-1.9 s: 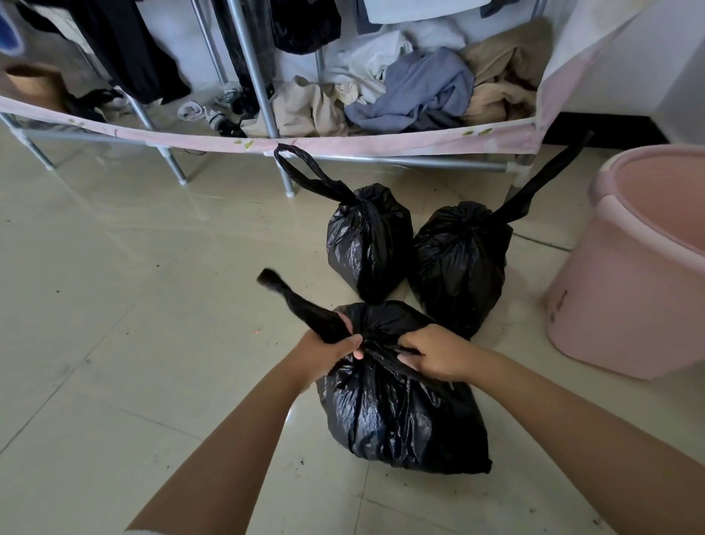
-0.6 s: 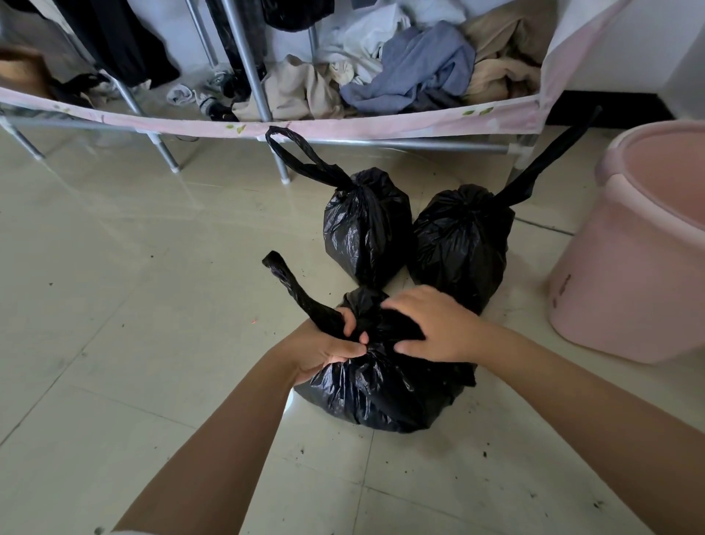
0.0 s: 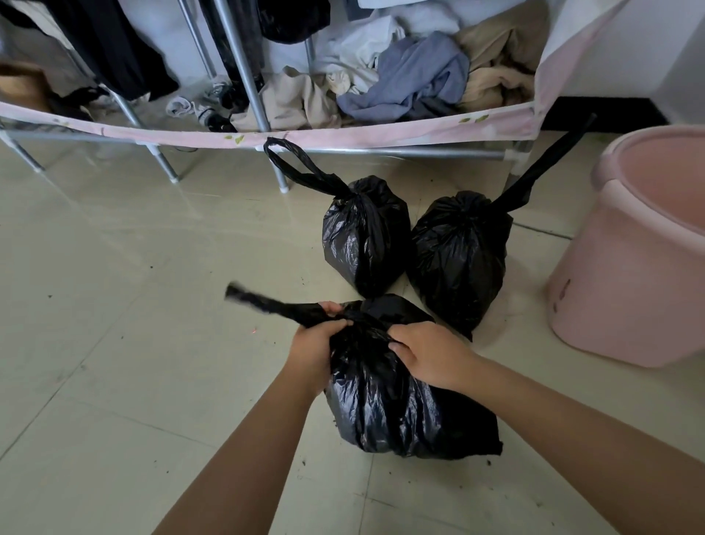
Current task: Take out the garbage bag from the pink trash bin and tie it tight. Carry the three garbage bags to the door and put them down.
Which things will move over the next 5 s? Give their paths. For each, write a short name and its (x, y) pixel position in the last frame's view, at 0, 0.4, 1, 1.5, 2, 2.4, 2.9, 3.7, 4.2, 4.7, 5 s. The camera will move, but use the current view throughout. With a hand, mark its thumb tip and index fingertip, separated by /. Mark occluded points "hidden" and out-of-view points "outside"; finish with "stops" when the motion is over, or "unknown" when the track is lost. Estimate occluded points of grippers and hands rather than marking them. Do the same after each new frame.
large black garbage bag: (402, 386) (401, 408) (395, 419) (394, 423) (398, 417) (392, 414) (360, 395) (321, 292) (328, 297) (269, 274) outside
small black garbage bag: (366, 235) (366, 235) (366, 235) (366, 235) (366, 235) (366, 235) (366, 235) (371, 237) (364, 253) (326, 229) (149, 152)
medium black garbage bag: (458, 259) (458, 259) (458, 259) (458, 259) (458, 259) (458, 259) (458, 259) (456, 261) (449, 264) (401, 252) (227, 177)
left hand: (344, 327)/(345, 314) (356, 351)/(357, 344) (345, 408)/(346, 391) (349, 394)/(336, 385) (349, 416)/(330, 416) (331, 412)/(315, 413) (284, 286)/(282, 289) (324, 160)/(338, 147) (300, 174)/(299, 182) (232, 142)/(241, 153) outside
right hand: (385, 339)/(398, 345) (387, 367)/(412, 379) (366, 365)/(350, 361) (381, 369)/(373, 364) (431, 371)/(428, 378) (414, 369)/(421, 374) (381, 332)/(373, 316) (540, 160)/(541, 164) (377, 138)/(381, 142) (301, 129)/(293, 132) outside

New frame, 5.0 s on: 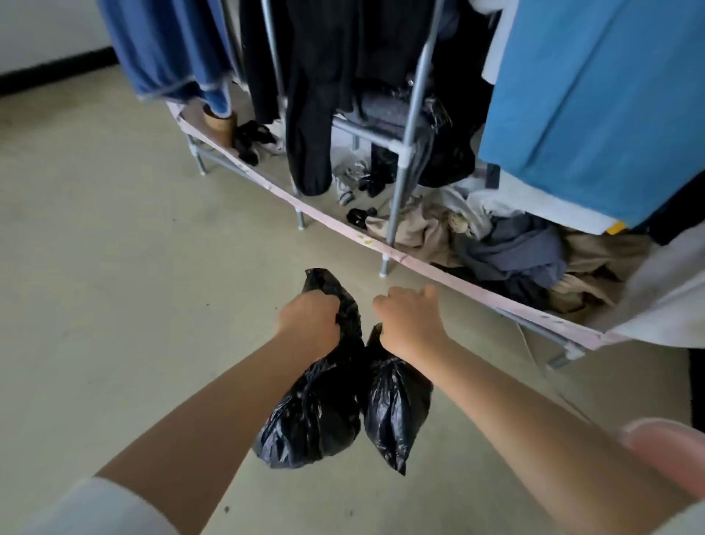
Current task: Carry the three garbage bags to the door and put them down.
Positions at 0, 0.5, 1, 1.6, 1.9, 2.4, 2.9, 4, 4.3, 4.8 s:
large black garbage bag: (311, 417) hidden hidden outside outside outside outside outside outside outside
small black garbage bag: (336, 314) outside outside outside outside outside outside outside outside (173, 16)
medium black garbage bag: (394, 403) (114, 287) outside outside outside outside outside outside outside (212, 12)

